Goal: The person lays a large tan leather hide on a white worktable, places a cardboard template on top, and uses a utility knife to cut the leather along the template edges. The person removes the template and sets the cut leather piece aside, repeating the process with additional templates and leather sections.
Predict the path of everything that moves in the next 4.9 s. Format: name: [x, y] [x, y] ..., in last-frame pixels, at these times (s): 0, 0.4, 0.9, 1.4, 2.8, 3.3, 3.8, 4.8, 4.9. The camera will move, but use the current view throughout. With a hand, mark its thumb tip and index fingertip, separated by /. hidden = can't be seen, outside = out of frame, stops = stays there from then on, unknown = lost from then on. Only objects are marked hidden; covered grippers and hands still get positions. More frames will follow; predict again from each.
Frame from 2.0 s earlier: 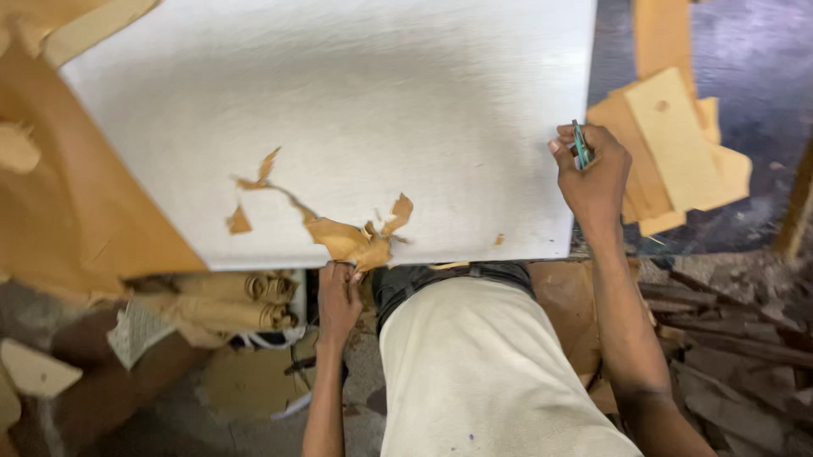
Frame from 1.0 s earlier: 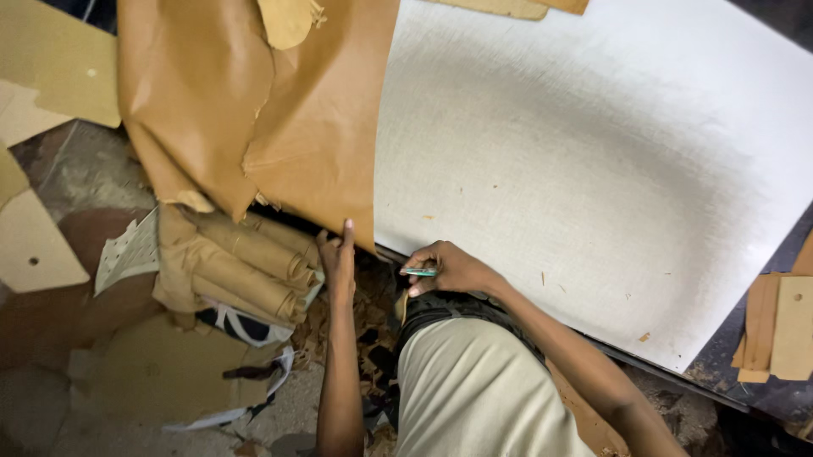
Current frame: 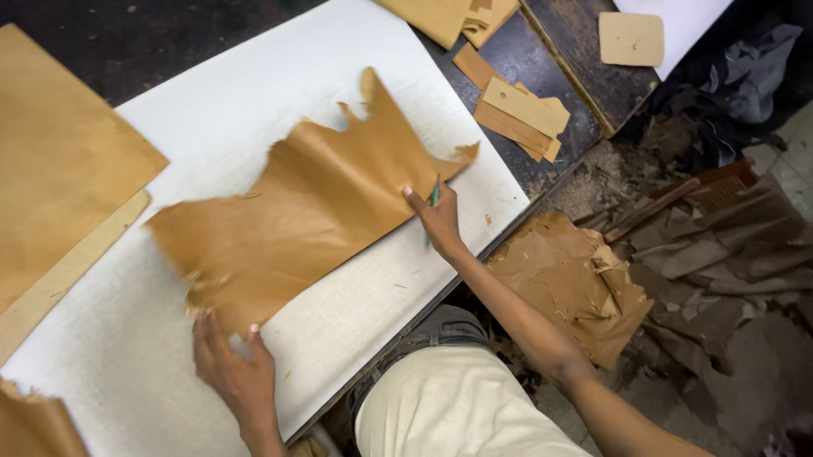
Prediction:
teal utility knife: [434, 201] [486, 213] [481, 195] [484, 196] [453, 9] outside outside outside [473, 4]
ragged tan leather hide: [311, 209] [354, 196] [332, 252] [346, 254] [355, 232] [349, 249] stops
folded light tan leather sheet: [428, 16] [428, 16] [428, 16] [428, 16] outside outside outside outside outside
left hand: [252, 329]/[218, 316] [238, 286]/[218, 291] [216, 372]/[207, 385] [50, 277]/[74, 275] [280, 212]/[265, 205] [359, 246]/[333, 227] [340, 116]/[340, 103] outside outside
right hand: [404, 188]/[408, 185] [463, 212]/[460, 211] [462, 205]/[481, 202] [469, 210]/[486, 210] [432, 27]/outside outside outside [473, 9]/outside [466, 12]/outside

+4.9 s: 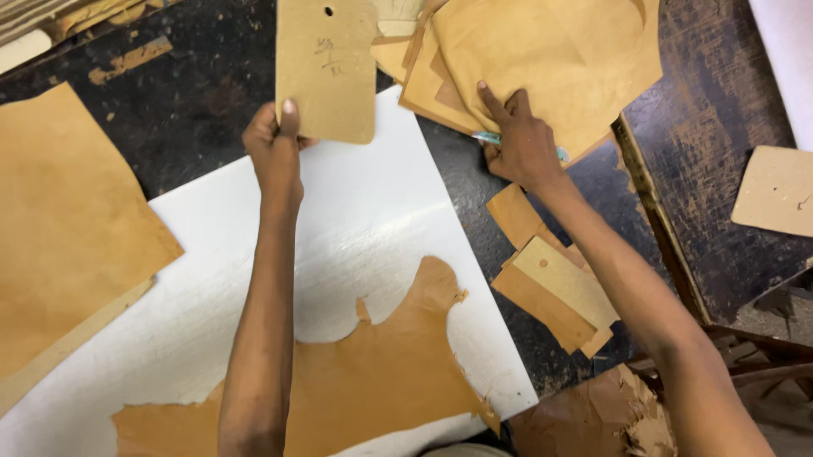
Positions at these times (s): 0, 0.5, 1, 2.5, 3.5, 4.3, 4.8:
teal utility knife: [495, 140] [445, 389] outside outside outside outside outside
cardboard template marked MB/XL: [327, 66] [339, 336] [329, 430] outside outside outside outside
left hand: [290, 100]/[308, 116] [391, 385]/[376, 361] outside outside outside outside outside
right hand: [487, 145]/[482, 77] [427, 368]/[417, 362] [383, 452]/[386, 445] outside outside outside outside

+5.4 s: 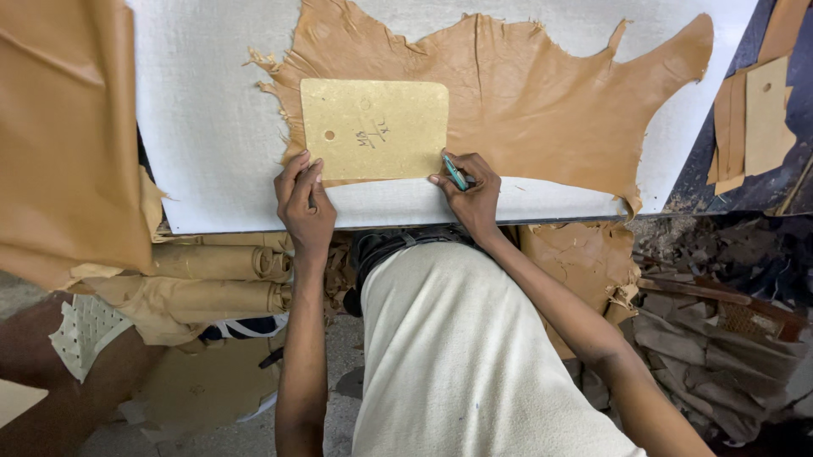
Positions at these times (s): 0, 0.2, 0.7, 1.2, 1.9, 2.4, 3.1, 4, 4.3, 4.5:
teal utility knife: [453, 171] [456, 169] [378, 111] [328, 79] [343, 61] [391, 80] [485, 110] [472, 217] [434, 201] [442, 203]
cardboard template marked MB/XL: [375, 129] [375, 127] [400, 127] stops
left hand: [317, 175]/[320, 160] [320, 176]/[324, 159] [421, 183]/[383, 134] [421, 178]/[394, 127] [424, 179]/[403, 120] [421, 181]/[403, 127] [430, 172]/[440, 115] [401, 171]/[440, 117] [394, 156]/[435, 112] [392, 148]/[432, 113]
right hand: [431, 178]/[444, 156] [433, 175]/[444, 154] [398, 126]/[377, 100] [348, 148]/[324, 154] [355, 59]/[334, 47] [415, 97]/[390, 70] [485, 116]/[481, 100] [476, 237]/[472, 216] [405, 213]/[386, 193] [396, 214]/[378, 193]

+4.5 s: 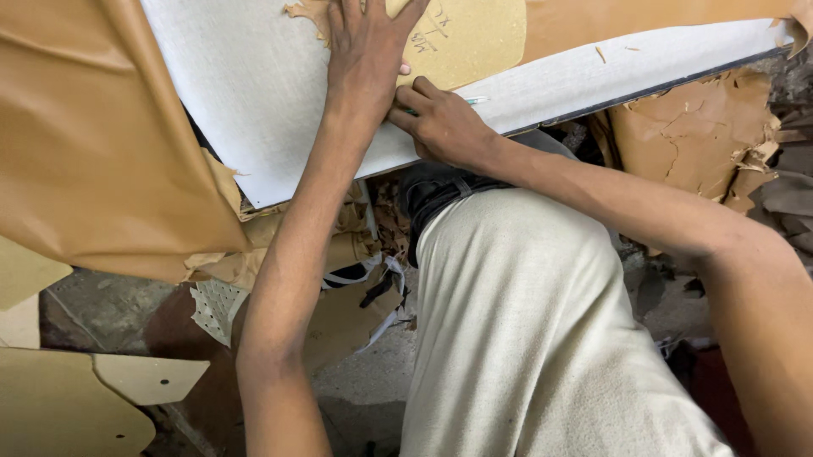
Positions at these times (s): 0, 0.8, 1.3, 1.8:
teal utility knife: [469, 102] [518, 59] outside outside
ragged tan leather hide: [553, 20] [553, 20] [553, 20] [488, 15]
cardboard template marked MB/XL: [451, 32] [361, 27] [360, 179] [31, 384]
left hand: [390, 52]/outside [339, 88]/[290, 37] [381, 219]/[373, 209] [126, 381]/[120, 367]
right hand: [419, 131]/[391, 112] [542, 61]/[531, 48] [447, 24]/outside [438, 19]/outside

